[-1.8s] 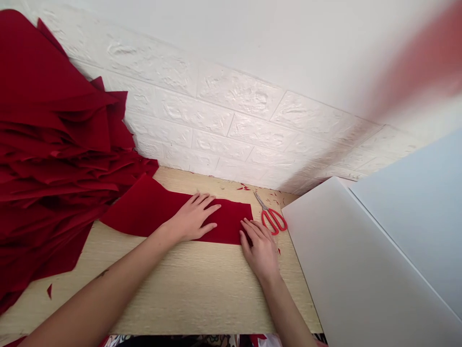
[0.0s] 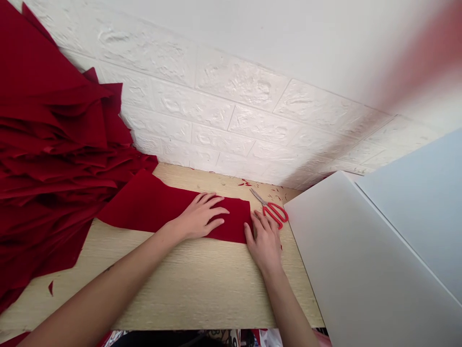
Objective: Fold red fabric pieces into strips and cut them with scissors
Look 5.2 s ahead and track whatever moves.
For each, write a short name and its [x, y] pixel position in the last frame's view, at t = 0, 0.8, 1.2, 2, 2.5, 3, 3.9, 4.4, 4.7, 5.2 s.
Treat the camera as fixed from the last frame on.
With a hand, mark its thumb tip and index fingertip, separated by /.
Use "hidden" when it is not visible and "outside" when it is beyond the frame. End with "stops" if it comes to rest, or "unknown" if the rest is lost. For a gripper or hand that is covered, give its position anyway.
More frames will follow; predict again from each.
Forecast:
long red fabric strip: [175, 208] [170, 216] [174, 217] [170, 216] [169, 214] [169, 211] [171, 205] stops
left hand: [222, 221]/[227, 213] [220, 209]/[220, 203] [241, 203]/[240, 207] [234, 195]/[231, 200] [229, 189]/[226, 194] [226, 177]/[224, 182] [224, 170]/[221, 176] stops
right hand: [247, 223]/[248, 213] [239, 206]/[237, 217] [238, 205]/[239, 217] [237, 205]/[232, 212] [235, 207]/[235, 218] [236, 208]/[236, 221] [242, 204]/[239, 217] stops

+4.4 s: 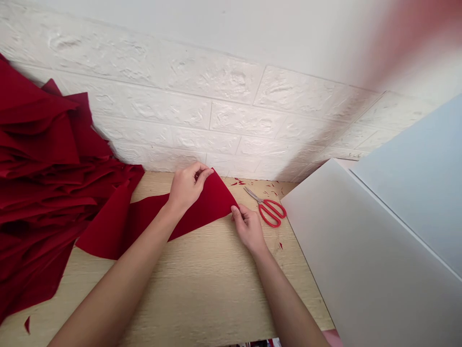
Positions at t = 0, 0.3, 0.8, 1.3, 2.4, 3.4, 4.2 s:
long red fabric strip: [155, 215] [155, 216] [155, 216] [154, 216] [153, 217] [190, 241] [189, 235]
left hand: [211, 170]/[208, 177] [209, 169]/[207, 176] [208, 169]/[206, 176] [208, 169]/[209, 175] [218, 177]/[220, 181] [158, 209]/[149, 218] [133, 203]/[126, 206]
right hand: [231, 206]/[234, 221] [230, 206]/[232, 221] [230, 206]/[232, 220] [230, 209]/[230, 222] [238, 206]/[240, 196] [272, 210]/[267, 216] [265, 213]/[264, 220]

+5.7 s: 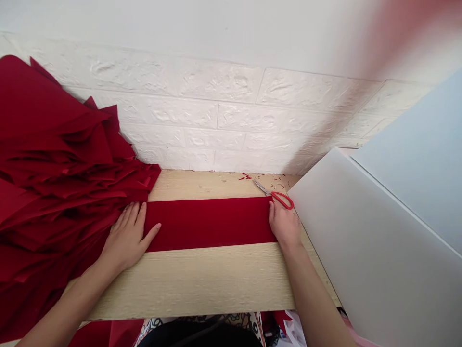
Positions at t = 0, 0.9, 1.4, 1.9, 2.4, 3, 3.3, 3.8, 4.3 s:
left hand: [156, 225]/[142, 204] [154, 234]/[160, 236] [154, 231]/[159, 234] [127, 238]/[146, 234] unknown
right hand: [271, 204]/[272, 209] [271, 204]/[274, 209] [213, 238]/[215, 232] [246, 232]/[249, 239] unknown

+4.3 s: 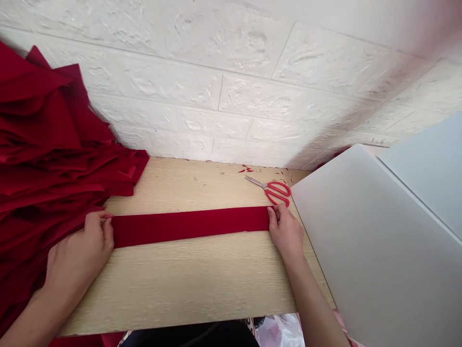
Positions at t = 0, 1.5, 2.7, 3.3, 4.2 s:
long red fabric strip: [195, 224] [196, 223] [197, 220] [192, 219] [182, 220]
left hand: [110, 220]/[101, 219] [108, 218]/[117, 218] [147, 219]/[149, 196] [213, 201]/[211, 195] [256, 204]/[249, 207]

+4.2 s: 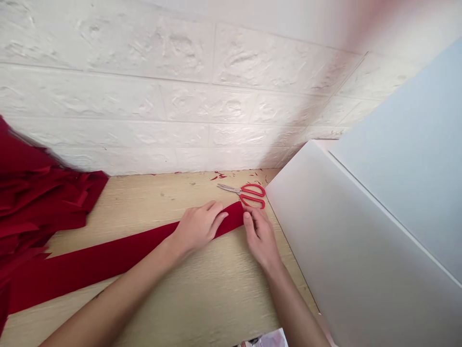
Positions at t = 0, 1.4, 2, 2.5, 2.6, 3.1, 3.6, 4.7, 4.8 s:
long red fabric strip: [137, 248] [145, 244] [130, 247] [132, 245] [129, 246] [157, 266] [129, 265] [115, 267] [114, 268]
left hand: [224, 213]/[220, 216] [217, 203]/[213, 210] [204, 194]/[203, 200] [214, 204]/[206, 203] [216, 213]/[202, 202] unknown
right hand: [245, 213]/[240, 213] [253, 193]/[245, 192] [243, 193]/[242, 193] [238, 192]/[236, 208] [238, 194]/[234, 208] [252, 189]/[247, 202] [223, 205]/[221, 215] [225, 199]/[223, 212] [225, 199]/[222, 210]

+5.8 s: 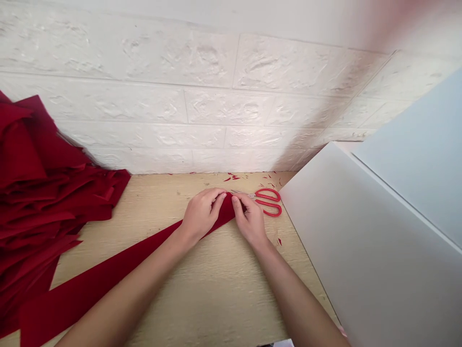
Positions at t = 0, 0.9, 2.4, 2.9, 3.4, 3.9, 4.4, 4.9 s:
long red fabric strip: [137, 258] [142, 258] [139, 254] [142, 252] [137, 253] [139, 252] [125, 254] [120, 241]
red-handled scissors: [260, 200] [260, 200] [260, 200] [260, 200] [260, 200] [258, 200] [257, 208] [231, 202]
left hand: [224, 195]/[227, 196] [229, 198]/[237, 197] [223, 188]/[224, 190] [226, 193]/[225, 197] [221, 204]/[218, 207] [217, 204]/[216, 210] [204, 191]/[203, 200] [189, 165]/[190, 176]
right hand: [233, 198]/[226, 199] [235, 197]/[230, 202] [236, 197]/[234, 208] [239, 195]/[237, 202] [241, 194]/[236, 200] [260, 201]/[255, 193] [264, 216]/[270, 218] [228, 207]/[225, 206]

